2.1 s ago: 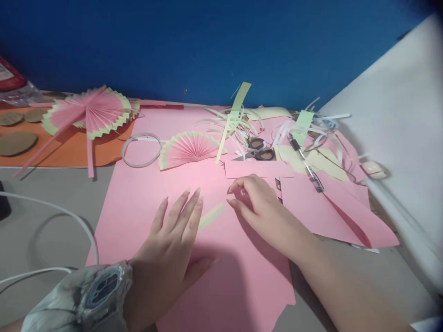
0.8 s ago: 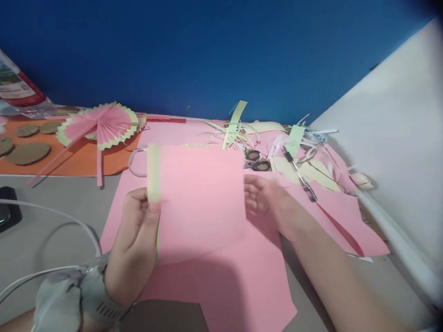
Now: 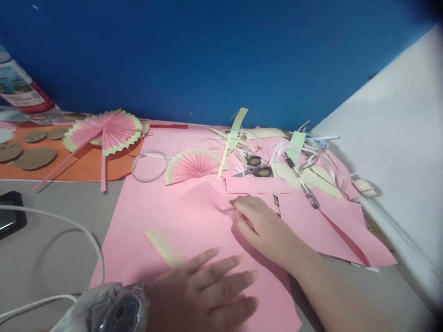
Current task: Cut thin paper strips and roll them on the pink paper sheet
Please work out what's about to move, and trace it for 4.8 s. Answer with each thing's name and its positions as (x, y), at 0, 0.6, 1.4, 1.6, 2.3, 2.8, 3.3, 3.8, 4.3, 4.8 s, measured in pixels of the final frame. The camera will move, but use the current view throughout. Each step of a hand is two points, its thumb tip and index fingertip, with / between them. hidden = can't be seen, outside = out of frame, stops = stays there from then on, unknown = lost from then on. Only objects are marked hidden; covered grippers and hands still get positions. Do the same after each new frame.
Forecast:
pink paper sheet with yellow-green edge: (201, 238) (197, 260) (193, 262) (210, 257) stops
thin pale yellow paper strip: (224, 155) (224, 155) (224, 155) (223, 154) (190, 224) (209, 211) (202, 218) (196, 216) (198, 221) (175, 235)
left hand: (226, 317)/(253, 306) (210, 280)/(233, 257) (222, 302)/(232, 242) (220, 303)/(238, 274) (163, 200)/(205, 235) (205, 228)/(201, 245) (201, 225)/(201, 245) (196, 220)/(196, 235) (191, 211)/(195, 215) (190, 217)/(190, 205)
right hand: (241, 214)/(233, 219) (225, 222)/(209, 208) (220, 183)/(219, 176) (222, 158)/(229, 167) (222, 204)/(207, 200) (234, 199)/(224, 191) (201, 218)/(213, 232) (202, 228)/(206, 239) (224, 200)/(219, 198) (212, 214)/(203, 216)

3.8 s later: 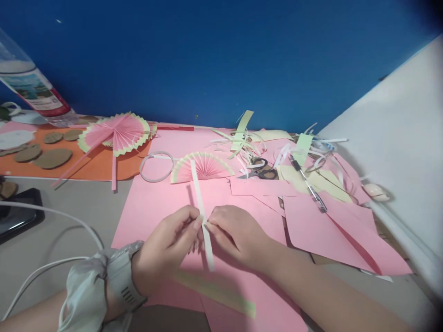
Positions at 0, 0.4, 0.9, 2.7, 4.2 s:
thin pale yellow paper strip: (202, 215) (204, 219) (183, 232) (196, 216) (195, 211)
black-handled scissors: (255, 172) (255, 172) (255, 172) (255, 172) (260, 150)
left hand: (202, 219)/(202, 234) (197, 210)/(201, 214) (197, 215)/(197, 203) (204, 216)/(205, 222) (199, 207)/(201, 211)
right hand: (208, 227)/(212, 237) (230, 200)/(225, 198) (218, 213)/(209, 215) (247, 211)/(243, 201) (238, 176)/(238, 176)

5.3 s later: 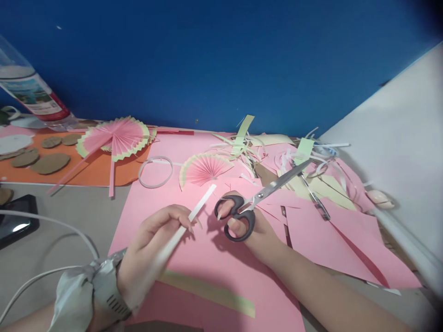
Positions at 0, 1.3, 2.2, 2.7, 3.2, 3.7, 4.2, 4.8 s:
thin pale yellow paper strip: (180, 233) (194, 222) (199, 211) (218, 198) (206, 208) (169, 192) stops
black-handled scissors: (255, 201) (217, 219) (246, 188) (239, 204) (234, 212) (214, 229) (209, 239) (208, 240)
left hand: (179, 218)/(189, 229) (193, 221)/(206, 218) (179, 211)/(200, 203) (193, 222)/(197, 220) (211, 257)/(212, 276) (192, 228)/(195, 243) (192, 227)/(196, 241) (189, 221)/(193, 239)
right hand: (226, 220)/(222, 219) (196, 243)/(201, 240) (228, 203)/(228, 210) (211, 224)/(219, 227) (207, 234)/(216, 233) (224, 252)/(219, 262) (208, 276)/(214, 270) (212, 271)/(215, 268)

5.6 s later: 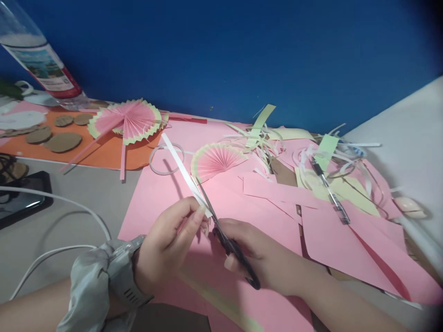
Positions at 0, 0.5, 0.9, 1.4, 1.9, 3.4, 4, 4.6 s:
thin pale yellow paper strip: (187, 176) (186, 175) (185, 174) (184, 172) (219, 205) (179, 179) stops
black-handled scissors: (219, 228) (219, 227) (218, 226) (217, 222) (251, 195) (217, 228) stops
left hand: (204, 208)/(206, 229) (203, 208)/(206, 229) (202, 208)/(206, 228) (202, 207)/(204, 226) (226, 246)/(223, 266) (194, 212)/(196, 229) (196, 210)/(198, 228) (196, 207)/(199, 225)
right hand: (223, 259)/(233, 254) (224, 258)/(233, 254) (223, 259)/(234, 258) (214, 253)/(233, 256) (224, 221)/(227, 222) (214, 262)/(231, 258) (218, 259)/(233, 257) (221, 255)/(227, 262)

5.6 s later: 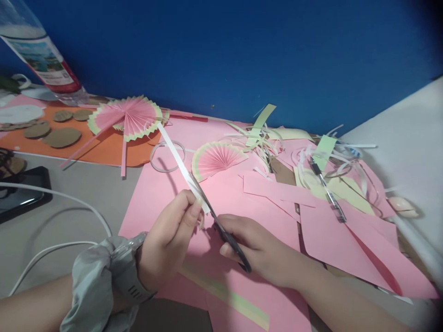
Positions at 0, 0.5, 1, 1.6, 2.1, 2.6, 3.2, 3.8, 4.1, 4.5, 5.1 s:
thin pale yellow paper strip: (183, 169) (180, 180) (182, 177) (179, 177) (180, 177) (182, 178) (181, 180) (182, 178) (179, 176) (223, 208) (215, 210)
black-handled scissors: (217, 221) (216, 227) (216, 226) (215, 223) (214, 224) (214, 224) (216, 226) (216, 223) (222, 215) (252, 191) (246, 203)
left hand: (197, 200)/(199, 220) (196, 203)/(196, 222) (197, 205)/(197, 222) (196, 203)/(194, 221) (194, 202)/(194, 220) (195, 202)/(196, 221) (195, 204)/(196, 223) (196, 202)/(196, 221) (195, 201)/(195, 219) (224, 243)/(218, 263) (226, 245)/(228, 264)
right hand: (211, 248)/(235, 249) (217, 252)/(233, 258) (220, 253)/(229, 259) (217, 252)/(232, 257) (212, 251)/(235, 250) (213, 253)/(235, 250) (214, 251)/(234, 253) (212, 250)/(235, 251) (216, 239)/(233, 247) (229, 216)/(229, 219) (224, 231)/(231, 228)

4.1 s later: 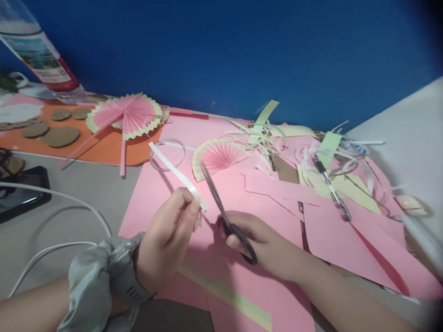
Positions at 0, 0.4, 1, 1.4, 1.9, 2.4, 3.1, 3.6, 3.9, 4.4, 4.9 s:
thin pale yellow paper strip: (179, 175) (224, 207) (216, 210) (186, 185) (185, 184) (183, 182) (186, 183) stops
black-handled scissors: (224, 215) (254, 190) (247, 202) (232, 216) (222, 233) (221, 229) (221, 228) (222, 229) (222, 228) (221, 227) (221, 224)
left hand: (196, 201)/(196, 219) (225, 244)/(219, 264) (228, 246)/(230, 264) (201, 219)/(208, 242) (198, 211)/(202, 231) (198, 208)/(202, 226) (200, 207)/(203, 226) (199, 208)/(202, 227) (199, 207)/(201, 228) (199, 206)/(204, 227) (199, 204)/(204, 225)
right hand: (218, 240)/(234, 247) (230, 216)/(230, 218) (225, 232)/(233, 228) (233, 247)/(241, 250) (241, 261)/(243, 258) (225, 257)/(241, 258) (223, 260)/(241, 256) (223, 259)/(239, 257) (222, 257)/(241, 254) (222, 260)/(243, 252) (222, 255)/(242, 252)

